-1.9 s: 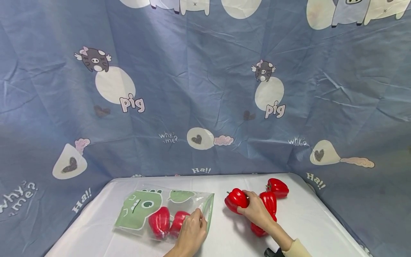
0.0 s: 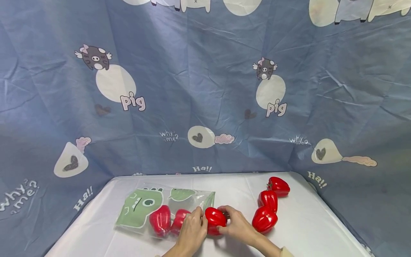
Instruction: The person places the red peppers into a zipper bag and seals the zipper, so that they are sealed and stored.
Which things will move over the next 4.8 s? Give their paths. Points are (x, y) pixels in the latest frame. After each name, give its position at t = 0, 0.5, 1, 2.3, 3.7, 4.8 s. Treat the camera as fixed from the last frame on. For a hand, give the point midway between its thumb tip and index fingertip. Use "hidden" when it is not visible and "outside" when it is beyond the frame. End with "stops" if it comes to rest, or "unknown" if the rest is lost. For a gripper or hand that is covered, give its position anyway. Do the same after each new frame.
red bell pepper: (215, 221) (214, 223) (212, 224) (207, 223) (184, 221) (183, 222)
red bell pepper: (180, 222) (179, 222) (179, 222) (173, 223) (159, 225) (158, 225)
red bell pepper: (160, 221) (160, 221) (159, 221) (153, 220) (138, 228) (135, 230)
right hand: (213, 218) (212, 221) (211, 221) (205, 220) (195, 222) (196, 223)

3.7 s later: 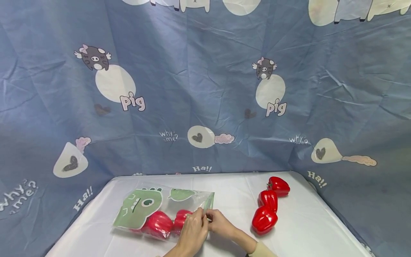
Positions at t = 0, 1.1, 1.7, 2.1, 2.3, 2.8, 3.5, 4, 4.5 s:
right hand: (195, 222) (196, 223) (214, 212) (223, 210) (227, 212) (238, 213) (257, 217) (261, 217) (261, 222)

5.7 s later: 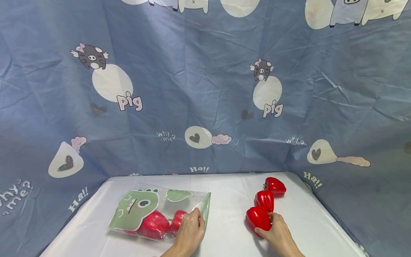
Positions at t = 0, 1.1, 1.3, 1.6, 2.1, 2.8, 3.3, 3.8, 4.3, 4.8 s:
red bell pepper: (258, 220) (250, 213) (246, 212) (239, 212) (225, 213) (213, 214) (210, 210) (206, 207) (201, 205) (197, 203)
right hand: (259, 224) (250, 213) (247, 212) (239, 212) (225, 211) (212, 211) (211, 208) (209, 207) (204, 206) (201, 204)

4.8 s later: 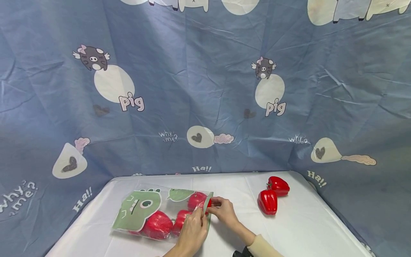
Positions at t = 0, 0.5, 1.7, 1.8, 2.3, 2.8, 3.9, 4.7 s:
right hand: (204, 204) (202, 204) (220, 203) (223, 202) (240, 200) (257, 194) (267, 202) (269, 202)

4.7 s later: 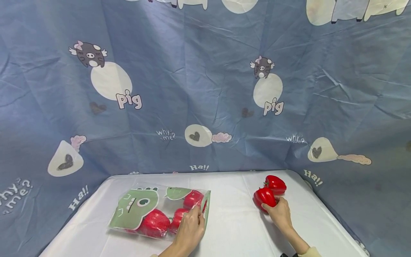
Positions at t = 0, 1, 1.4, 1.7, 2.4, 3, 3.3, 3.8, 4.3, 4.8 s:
red bell pepper: (194, 200) (194, 200) (194, 200) (194, 200) (194, 200) (190, 200) (188, 199) (186, 199) (181, 197) (179, 196)
red bell pepper: (265, 200) (251, 198) (240, 201) (231, 204) (218, 208) (214, 209) (213, 209) (209, 207) (205, 206) (201, 205)
right hand: (266, 201) (252, 199) (241, 201) (231, 204) (218, 207) (214, 207) (213, 206) (211, 206) (207, 205) (203, 204)

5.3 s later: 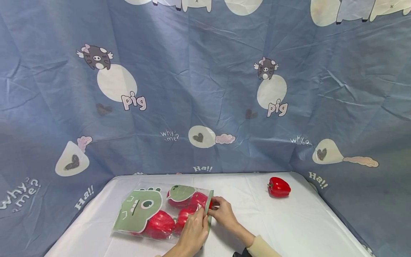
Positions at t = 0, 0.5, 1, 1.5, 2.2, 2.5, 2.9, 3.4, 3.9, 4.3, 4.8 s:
right hand: (203, 205) (201, 205) (203, 206) (205, 207) (217, 206) (221, 206) (230, 205) (248, 198) (265, 191) (277, 184) (282, 185)

